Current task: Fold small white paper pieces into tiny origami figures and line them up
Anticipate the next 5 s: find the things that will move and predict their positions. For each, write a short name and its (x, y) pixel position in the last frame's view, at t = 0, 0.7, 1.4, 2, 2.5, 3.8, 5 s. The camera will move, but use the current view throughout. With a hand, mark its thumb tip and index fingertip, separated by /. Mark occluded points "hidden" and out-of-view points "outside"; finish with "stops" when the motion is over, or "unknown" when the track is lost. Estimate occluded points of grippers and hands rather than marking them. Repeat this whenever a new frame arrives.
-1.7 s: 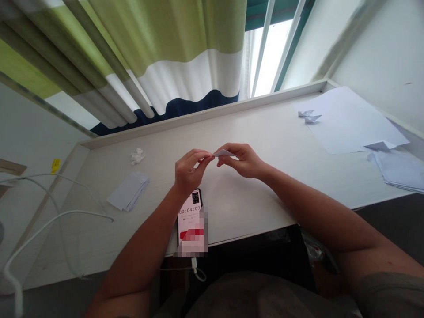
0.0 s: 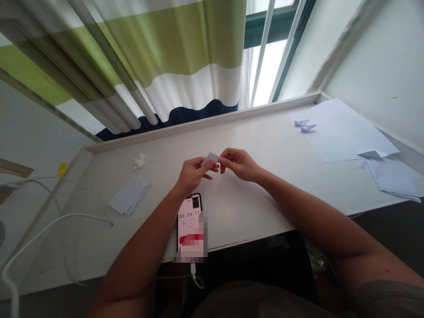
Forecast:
left hand: (217, 161)/(218, 163) (216, 158)/(221, 164) (219, 164)/(214, 153) (219, 162)/(216, 155) (219, 166)/(218, 157) (210, 165)/(216, 159) (217, 159)/(213, 155)
right hand: (217, 160)/(220, 164) (219, 157)/(223, 163) (217, 161)/(220, 163) (214, 163)/(218, 163) (218, 164)/(217, 165) (215, 167)/(218, 170) (218, 163)/(211, 163)

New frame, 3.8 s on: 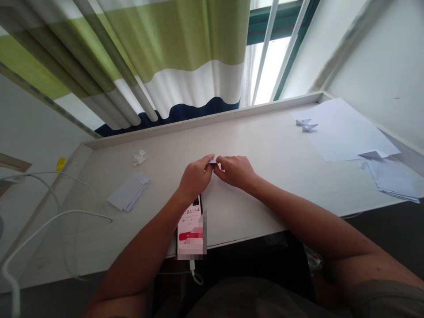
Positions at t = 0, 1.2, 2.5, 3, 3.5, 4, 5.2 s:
left hand: (210, 163)/(216, 156) (217, 157)/(213, 153) (219, 156)/(219, 158) (223, 161)/(222, 160) (225, 165)/(223, 167) (224, 165)/(222, 167) (217, 160)/(216, 158)
right hand: (215, 165)/(218, 168) (218, 161)/(211, 161) (218, 153)/(223, 151) (216, 155)/(218, 153) (216, 155)/(219, 159) (215, 157)/(218, 160) (215, 165)/(211, 159)

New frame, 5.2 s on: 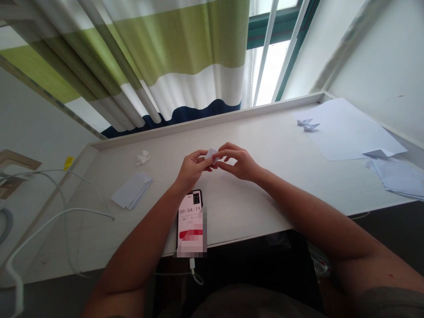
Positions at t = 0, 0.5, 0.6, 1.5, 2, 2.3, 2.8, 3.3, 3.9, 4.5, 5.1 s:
small folded white origami paper: (211, 155) (214, 161) (214, 162) (217, 163) (221, 164) (216, 157) (217, 152) (217, 154) (216, 158) stops
right hand: (216, 164)/(211, 158) (215, 169)/(211, 163) (215, 170)/(212, 163) (215, 161)/(218, 164) (215, 156)/(220, 159) (216, 157)/(218, 157) (218, 154)/(220, 155) (218, 158)/(221, 156) (217, 159)/(221, 153) (216, 159)/(217, 153) (217, 159)/(218, 156)

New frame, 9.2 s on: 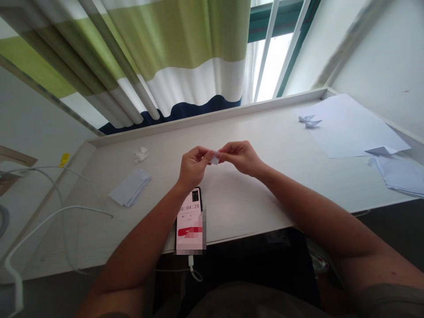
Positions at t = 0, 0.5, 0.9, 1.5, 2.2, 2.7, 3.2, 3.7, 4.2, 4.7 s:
small folded white origami paper: (215, 158) (217, 157) (215, 149) (215, 157) stops
left hand: (218, 151)/(212, 155) (216, 150)/(206, 153) (216, 148)/(217, 154) (219, 156)/(218, 155) (223, 159)/(223, 153) (224, 157)/(224, 160) (224, 157)/(220, 158) (223, 155)/(215, 150) (222, 156)/(221, 149) (220, 157)/(220, 148)

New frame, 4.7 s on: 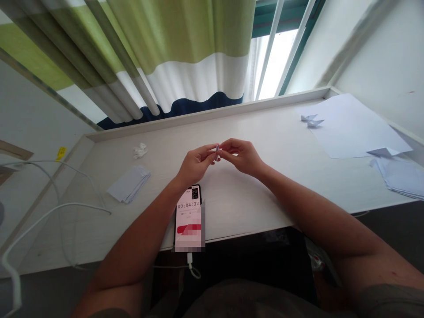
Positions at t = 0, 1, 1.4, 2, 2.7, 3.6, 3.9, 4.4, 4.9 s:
left hand: (221, 154)/(222, 146) (215, 146)/(214, 145) (224, 152)/(214, 145) (224, 154)/(221, 151) (221, 150)/(219, 150) (221, 150)/(218, 150) (217, 146)/(213, 147) (212, 147)/(210, 146) (221, 155)/(217, 154)
right hand: (215, 152)/(218, 153) (218, 152)/(212, 151) (216, 150)/(220, 149) (216, 152)/(218, 153) (217, 150)/(220, 152) (217, 149)/(220, 151) (222, 141)/(225, 144) (223, 141)/(224, 142) (220, 150)/(223, 145)

